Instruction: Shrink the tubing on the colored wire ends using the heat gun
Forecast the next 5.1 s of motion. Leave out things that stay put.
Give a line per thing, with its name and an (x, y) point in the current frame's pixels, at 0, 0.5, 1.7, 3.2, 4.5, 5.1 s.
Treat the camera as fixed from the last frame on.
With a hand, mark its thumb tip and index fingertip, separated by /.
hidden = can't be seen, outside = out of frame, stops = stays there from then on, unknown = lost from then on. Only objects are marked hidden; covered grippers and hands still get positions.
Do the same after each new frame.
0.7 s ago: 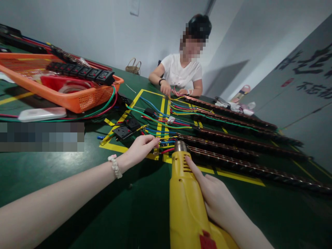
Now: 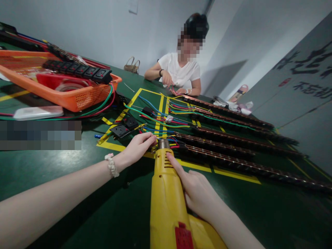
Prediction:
yellow heat gun: (168, 199) (185, 200) (172, 197) (186, 200) (188, 202) (177, 201)
right hand: (183, 183)/(169, 154) (195, 186)/(183, 156) (185, 183)/(173, 153) (195, 186)/(191, 152) (196, 185)/(193, 154) (188, 185)/(184, 187)

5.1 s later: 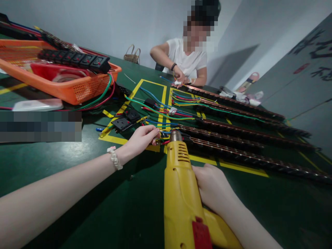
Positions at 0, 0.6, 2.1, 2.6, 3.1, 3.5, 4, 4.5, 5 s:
yellow heat gun: (182, 194) (174, 192) (185, 194) (172, 193) (169, 191) (175, 195) (191, 197) (183, 195) (170, 193)
right hand: (193, 179)/(189, 180) (186, 177)/(184, 178) (194, 180)/(191, 182) (183, 176)/(181, 178) (183, 177)/(179, 176) (190, 182)/(186, 182) (201, 181)/(195, 169) (198, 177)/(183, 149) (185, 175)/(172, 150)

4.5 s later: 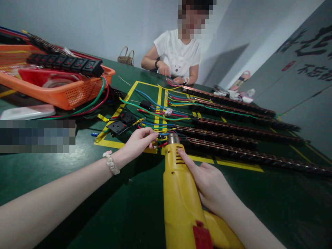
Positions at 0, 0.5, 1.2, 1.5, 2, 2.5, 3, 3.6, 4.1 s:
yellow heat gun: (182, 196) (169, 194) (183, 196) (191, 196) (185, 196) (171, 195) (174, 194) (193, 194) (185, 193)
right hand: (196, 177)/(180, 150) (183, 175)/(169, 151) (200, 177)/(184, 157) (206, 178)/(191, 156) (197, 177)/(185, 153) (184, 176)/(170, 152) (190, 177)/(174, 152) (204, 176)/(193, 153) (196, 176)/(185, 151)

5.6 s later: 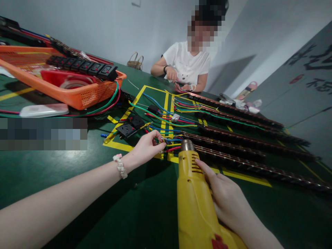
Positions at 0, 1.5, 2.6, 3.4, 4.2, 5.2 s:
yellow heat gun: (196, 203) (195, 204) (177, 204) (179, 204) (198, 204) (178, 203)
left hand: (166, 143)/(161, 142) (162, 139)/(162, 142) (163, 139)/(162, 143) (163, 137)/(161, 143) stops
right hand: (207, 185)/(197, 160) (208, 185)/(196, 161) (193, 188)/(178, 160) (195, 189)/(181, 160) (210, 187)/(198, 160) (189, 185)/(178, 159)

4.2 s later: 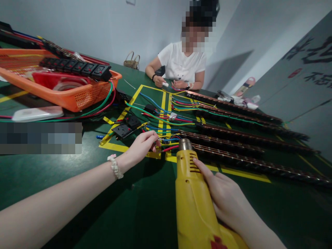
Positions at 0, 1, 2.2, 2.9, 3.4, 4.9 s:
yellow heat gun: (195, 203) (175, 203) (195, 203) (173, 202) (201, 218) (192, 243)
shorter black socket strip with colored wires: (224, 144) (224, 144) (224, 144) (224, 144) (224, 144) (283, 155)
left hand: (159, 136)/(157, 143) (159, 135)/(158, 143) (159, 135)/(159, 143) (160, 136)/(159, 143) (159, 137)/(157, 141) (218, 137)/(211, 134)
right hand: (207, 185)/(195, 159) (187, 184)/(175, 158) (207, 185)/(195, 159) (190, 185)/(175, 157) (218, 203)/(202, 173) (205, 231)/(191, 199)

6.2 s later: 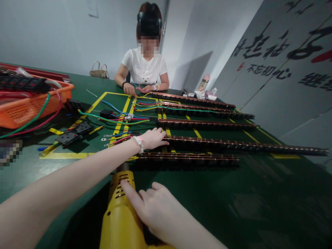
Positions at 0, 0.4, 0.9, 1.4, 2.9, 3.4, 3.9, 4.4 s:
yellow heat gun: (122, 221) (122, 217) (123, 222) (125, 225) (158, 199) (154, 202) (124, 202) (108, 202)
long black socket strip with colored wires: (236, 145) (232, 142) (224, 136) (219, 136) stops
shorter black socket strip with colored wires: (189, 160) (189, 160) (189, 160) (188, 160) (172, 147) stops
left hand: (169, 143)/(163, 137) (164, 133)/(157, 128) (164, 132)/(155, 126) (142, 162)/(143, 151) (112, 149)/(109, 148) (108, 143)/(111, 146) (107, 140)/(109, 143) (102, 137)/(104, 142)
right hand: (139, 206)/(124, 181) (139, 207)/(123, 181) (144, 205)/(124, 181) (149, 208)/(122, 180) (170, 185)/(166, 189) (165, 187)/(161, 195) (139, 185)/(139, 186) (127, 182)/(126, 183)

